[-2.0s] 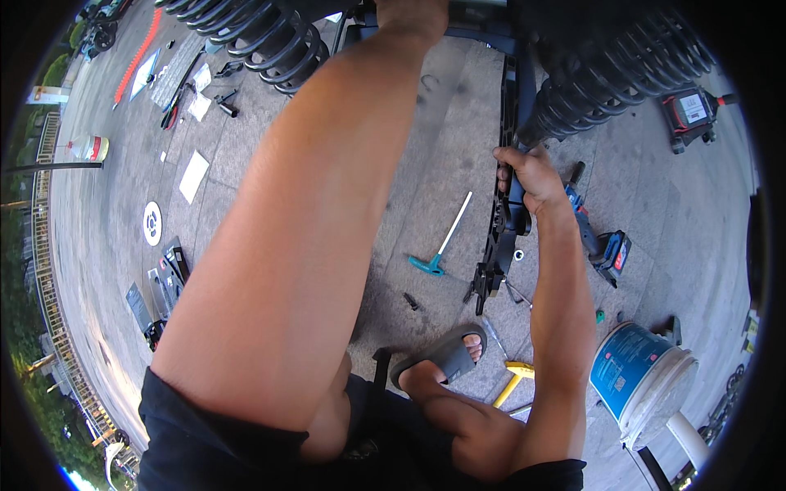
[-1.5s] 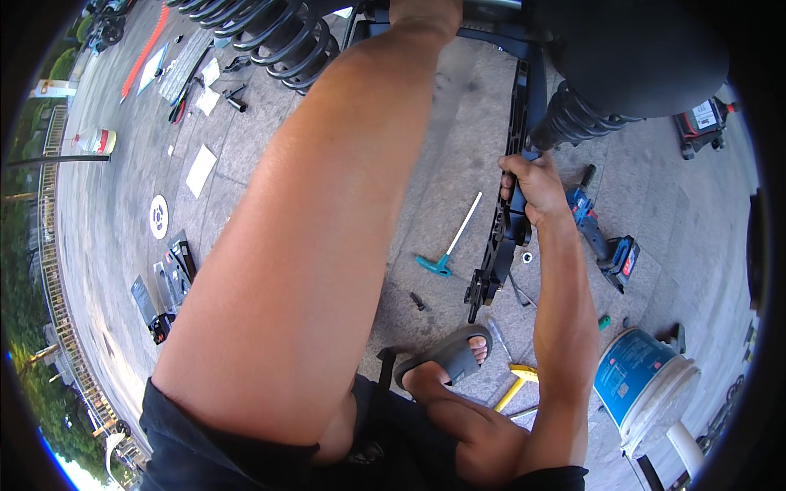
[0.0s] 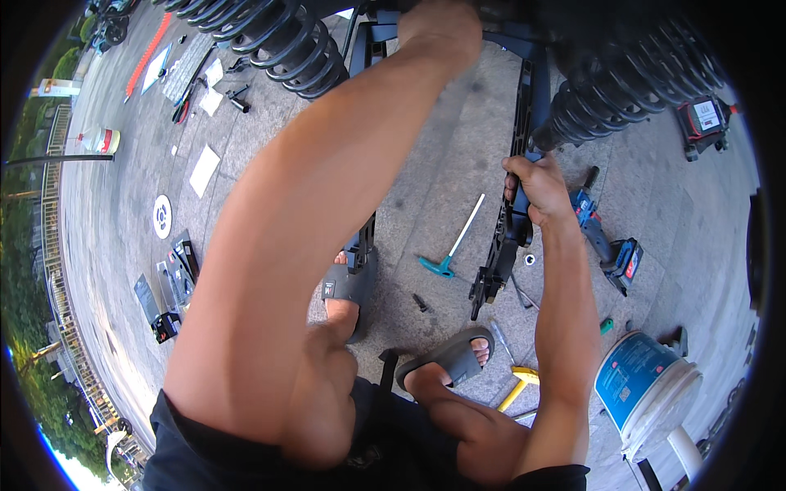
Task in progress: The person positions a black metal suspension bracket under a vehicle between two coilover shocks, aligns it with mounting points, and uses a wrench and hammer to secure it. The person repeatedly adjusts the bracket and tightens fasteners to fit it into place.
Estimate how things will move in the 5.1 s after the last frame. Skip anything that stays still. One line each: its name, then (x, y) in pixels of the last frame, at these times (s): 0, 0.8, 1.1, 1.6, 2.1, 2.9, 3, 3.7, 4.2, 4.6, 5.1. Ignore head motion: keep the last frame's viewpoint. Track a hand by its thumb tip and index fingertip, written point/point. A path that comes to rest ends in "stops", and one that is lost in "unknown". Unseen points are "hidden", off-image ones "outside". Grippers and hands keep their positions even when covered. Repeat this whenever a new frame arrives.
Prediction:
black metal U-shaped swingarm bracket: (528, 129) (526, 130) (528, 130) (530, 132) (529, 149) (541, 114) (540, 116) (526, 155) (525, 149) (531, 151) (530, 155)
silver metal spacer tube: hidden (367, 271) (395, 251) (370, 191) stops
left hand: (455, 24)/(450, 17) (352, 282)/(362, 263) (386, 267)/(389, 248) (343, 182)/(343, 154) (379, 176)/(375, 150) (382, 180)/(379, 156) (382, 181)/(379, 154) (375, 176)/(372, 152) (372, 174)/(369, 153) (287, 88)/(301, 84) outside
right hand: (503, 163)/(520, 141) (505, 161)/(521, 139) (505, 163)/(525, 137) (506, 163)/(521, 149) (520, 191)/(545, 174) (389, 12)/(405, 11) (387, 14)/(401, 11) (397, 120)/(407, 89) (503, 179)/(523, 171) (516, 175)/(524, 167) (515, 178)/(520, 172)

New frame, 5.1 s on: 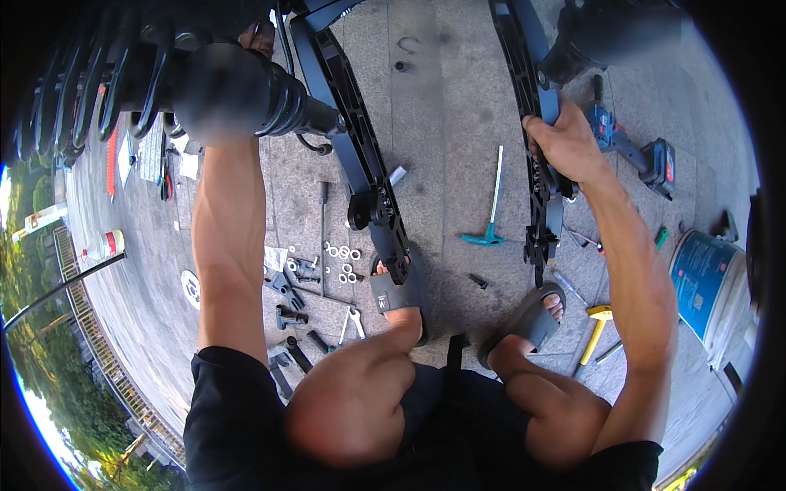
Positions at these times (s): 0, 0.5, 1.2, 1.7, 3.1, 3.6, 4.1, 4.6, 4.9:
black metal U-shaped swingarm bracket: (534, 88) (528, 90) (527, 90) (524, 91) stops
left hand: (225, 29)/(239, 14) (228, 33)/(237, 25) (227, 22)/(240, 21) (226, 23)/(237, 21) (232, 17)/(238, 18) (231, 20)/(233, 21) (231, 23)/(236, 22) (254, 197)/(267, 201) (441, 229)/(423, 202)
right hand: (530, 120)/(531, 111) (522, 125)/(521, 115) (521, 125)/(519, 107) (519, 126)/(517, 110) (517, 131)/(515, 104) (512, 128)/(512, 114) (513, 132)/(510, 106) (516, 124)/(511, 104) (509, 118)/(507, 114)

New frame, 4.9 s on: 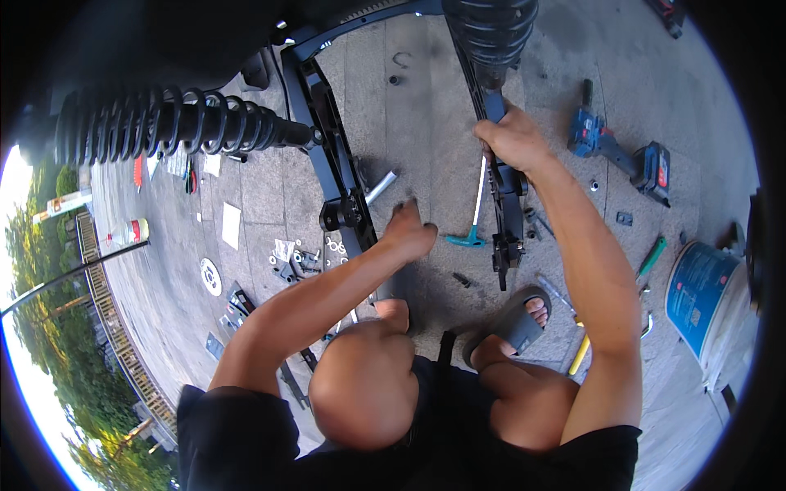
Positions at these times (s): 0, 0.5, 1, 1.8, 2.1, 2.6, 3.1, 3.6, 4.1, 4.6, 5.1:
silver metal spacer tube: (373, 194) (378, 189) (410, 98) outside outside outside outside outside outside outside outside
left hand: (425, 229)/(412, 204) (391, 184)/(385, 183) (413, 110)/(409, 94) outside outside outside outside outside outside outside outside

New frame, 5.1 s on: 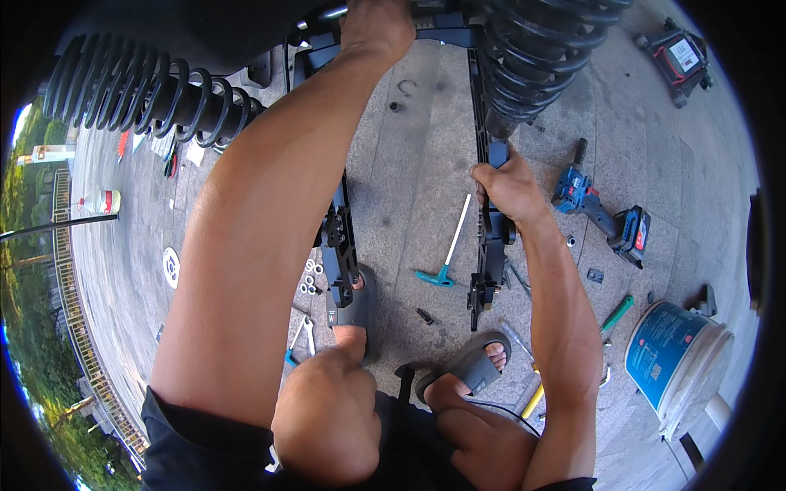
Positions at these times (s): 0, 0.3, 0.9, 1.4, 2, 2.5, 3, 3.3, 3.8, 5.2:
black metal U-shaped swingarm bracket: (490, 135) (489, 139) (488, 146) (484, 145) (484, 146) (495, 121) (501, 123) (499, 123) (484, 138) (470, 127)
silver metal spacer tube: (375, 9) (371, 8) (410, 17) (405, 260) (388, 272) stops
left hand: (402, 5)/outside (399, 8)/outside (414, 39)/(409, 11) (414, 250)/(401, 238) (396, 267)/(380, 249) (267, 275)/(276, 277) (315, 263)/(312, 254) (301, 266)/(300, 263) (406, 54)/(395, 50) (348, 30)/(336, 12)
right hand: (474, 165)/(480, 160) (476, 168)/(478, 149) (472, 166)/(476, 150) (469, 166)/(473, 149) (467, 164)/(474, 149) (482, 154)/(485, 171) (492, 155)/(498, 169) (490, 157)/(496, 170) (472, 158)/(472, 149) (463, 155)/(469, 143)

